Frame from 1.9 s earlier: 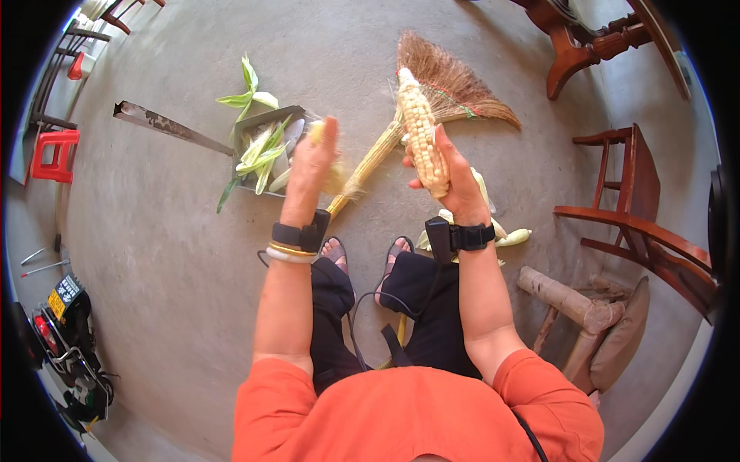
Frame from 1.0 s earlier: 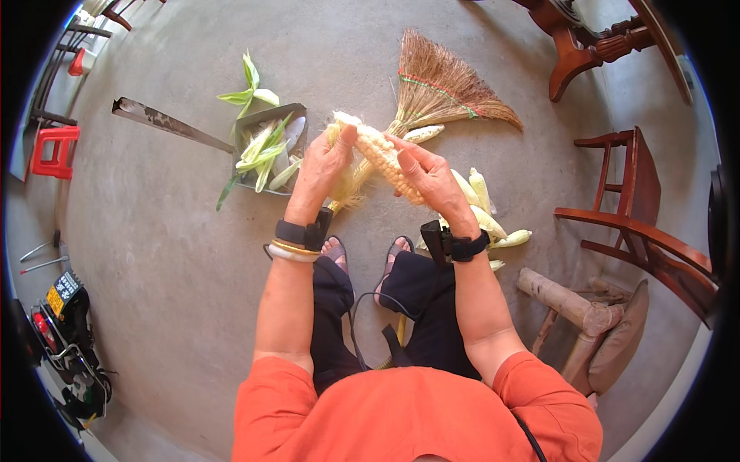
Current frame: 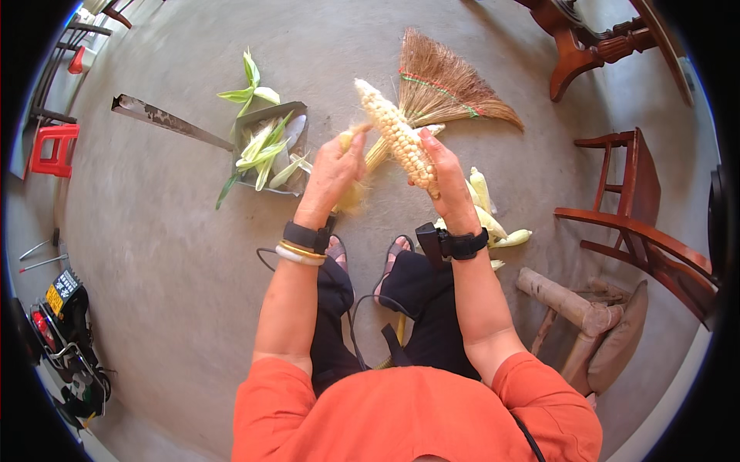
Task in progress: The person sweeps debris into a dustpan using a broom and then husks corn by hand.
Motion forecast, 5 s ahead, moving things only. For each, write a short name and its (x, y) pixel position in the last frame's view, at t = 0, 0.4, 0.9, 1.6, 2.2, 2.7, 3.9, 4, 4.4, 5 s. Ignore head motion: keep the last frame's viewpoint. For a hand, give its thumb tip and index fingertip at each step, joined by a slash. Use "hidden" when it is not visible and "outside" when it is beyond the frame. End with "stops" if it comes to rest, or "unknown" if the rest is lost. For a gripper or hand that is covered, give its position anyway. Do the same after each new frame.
husked corn cob: (397, 136) (396, 142) (392, 130) (399, 130) (404, 128) (406, 131) (361, 146) (365, 150) (377, 156) (380, 162)
bunch of corn silk: (349, 171) (380, 159) (382, 169) (383, 166) (399, 174) (251, 134) (252, 150) stops
left hand: (364, 130)/(365, 154) (395, 148)/(382, 160) (406, 150)/(393, 167) (405, 150)/(393, 164) (424, 172)/(411, 173) (267, 147)/(247, 127) (376, 156)/(364, 135) (379, 161)/(367, 140) (393, 167)/(381, 145) (392, 175)/(384, 147)
right hand: (426, 131)/(408, 135) (423, 131)/(407, 136) (420, 129)/(409, 129) (428, 129)/(411, 130) (431, 128)/(419, 128) (427, 128)/(418, 128) (385, 155)/(381, 146) (391, 149)/(386, 143) (386, 152)/(392, 134) (431, 132)/(424, 127)

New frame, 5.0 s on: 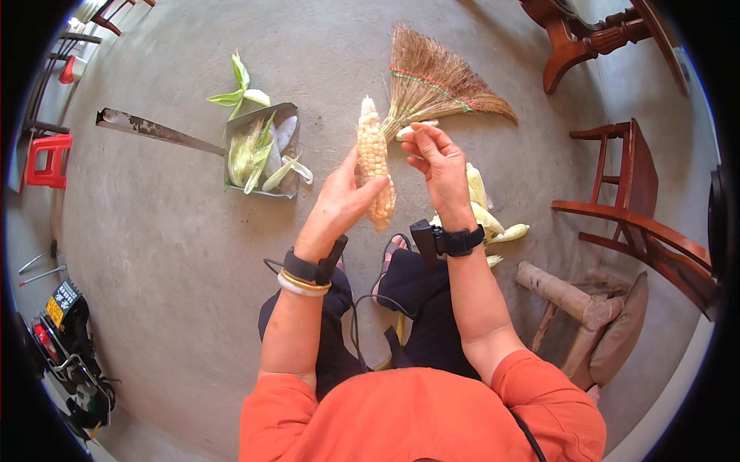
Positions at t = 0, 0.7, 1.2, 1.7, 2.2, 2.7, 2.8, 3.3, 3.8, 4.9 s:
husked corn cob: (373, 162) (377, 164) (377, 162) (365, 146) (343, 140) (338, 136) (338, 139) (336, 133) (370, 143) (379, 147)
left hand: (386, 175)/(377, 146) (382, 175)/(381, 148) (383, 176)/(378, 143) (370, 168)/(353, 127) (349, 148)/(332, 118) (349, 149)/(322, 119) (348, 149)/(321, 119) (347, 147)/(320, 114) (376, 150)/(350, 122) (350, 137)/(355, 161)
right hand: (424, 129)/(417, 125) (413, 130)/(406, 127) (404, 136)/(402, 133) (383, 156)/(381, 152) (412, 135)/(409, 137) (371, 160)/(373, 152) (377, 155)/(378, 153) (372, 157)/(374, 154) (384, 148)/(384, 137) (403, 137)/(382, 138)

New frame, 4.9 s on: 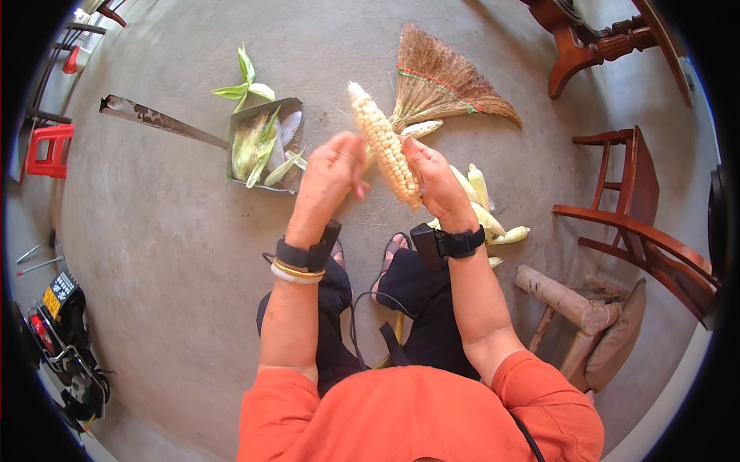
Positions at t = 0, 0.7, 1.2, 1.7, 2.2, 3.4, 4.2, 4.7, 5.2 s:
husked corn cob: (385, 144) (397, 139) (391, 143) (381, 156) (380, 152) (355, 149) (351, 146) (372, 161) (378, 171)
left hand: (357, 134)/(362, 158) (330, 121)/(346, 137) (372, 143)/(375, 164) (342, 126)/(345, 146) (361, 131)/(354, 157) (352, 130)/(352, 131) (346, 128)/(343, 120) (370, 147)/(367, 131) (382, 162)/(378, 135)
right hand: (410, 136)/(388, 136) (420, 132)/(397, 135) (419, 133)/(394, 137) (403, 139)/(375, 153) (404, 136)/(384, 145) (382, 149)/(377, 147) (393, 145)/(388, 147) (392, 145)/(389, 139) (397, 140)/(386, 140)

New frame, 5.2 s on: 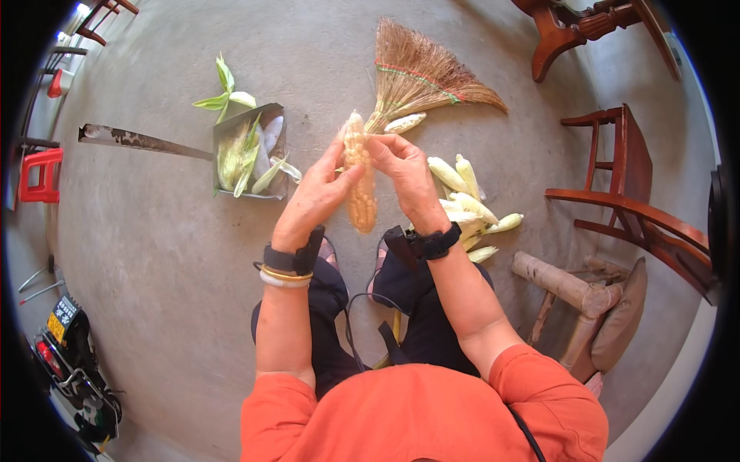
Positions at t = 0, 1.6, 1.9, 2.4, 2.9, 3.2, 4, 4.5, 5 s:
husked corn cob: (358, 171) (324, 152) (312, 144) (315, 145) (315, 142) (339, 141) stops
left hand: (361, 161)/(356, 134) (319, 135)/(308, 117) (294, 122)/(298, 111) (295, 123)/(301, 112) (295, 121)/(291, 115) (299, 123)/(311, 130) (309, 128)/(312, 128) (315, 130)/(322, 158) (327, 133)/(333, 153)
right hand: (374, 138)/(364, 138) (382, 137)/(377, 145) (359, 156)/(354, 150) (382, 134)/(371, 140) (368, 142)/(369, 136) (380, 138)/(357, 145) (380, 137)/(356, 150) (374, 139)/(363, 149) (381, 136)/(367, 150)

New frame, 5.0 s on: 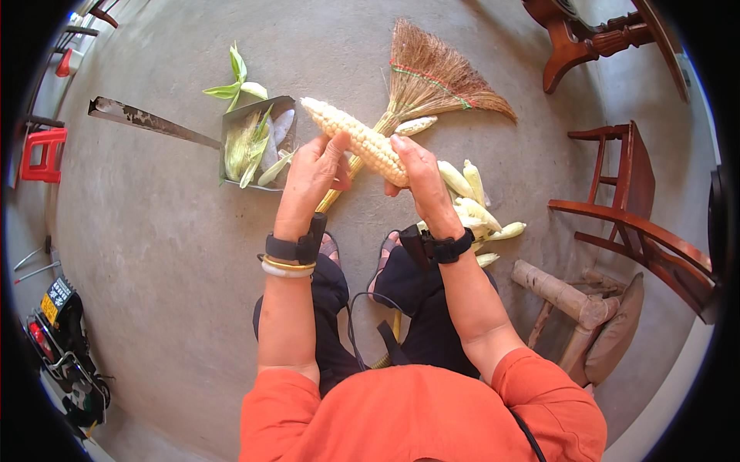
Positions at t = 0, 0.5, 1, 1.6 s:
husked corn cob: (356, 141) (355, 138) (412, 128) (442, 195)
left hand: (345, 128)/(349, 149) (330, 119)/(338, 132) (390, 117)/(396, 113) (443, 167)/(443, 168)
right hand: (399, 135)/(384, 148) (400, 133)/(374, 145) (430, 122)/(407, 128) (432, 198)/(432, 198)

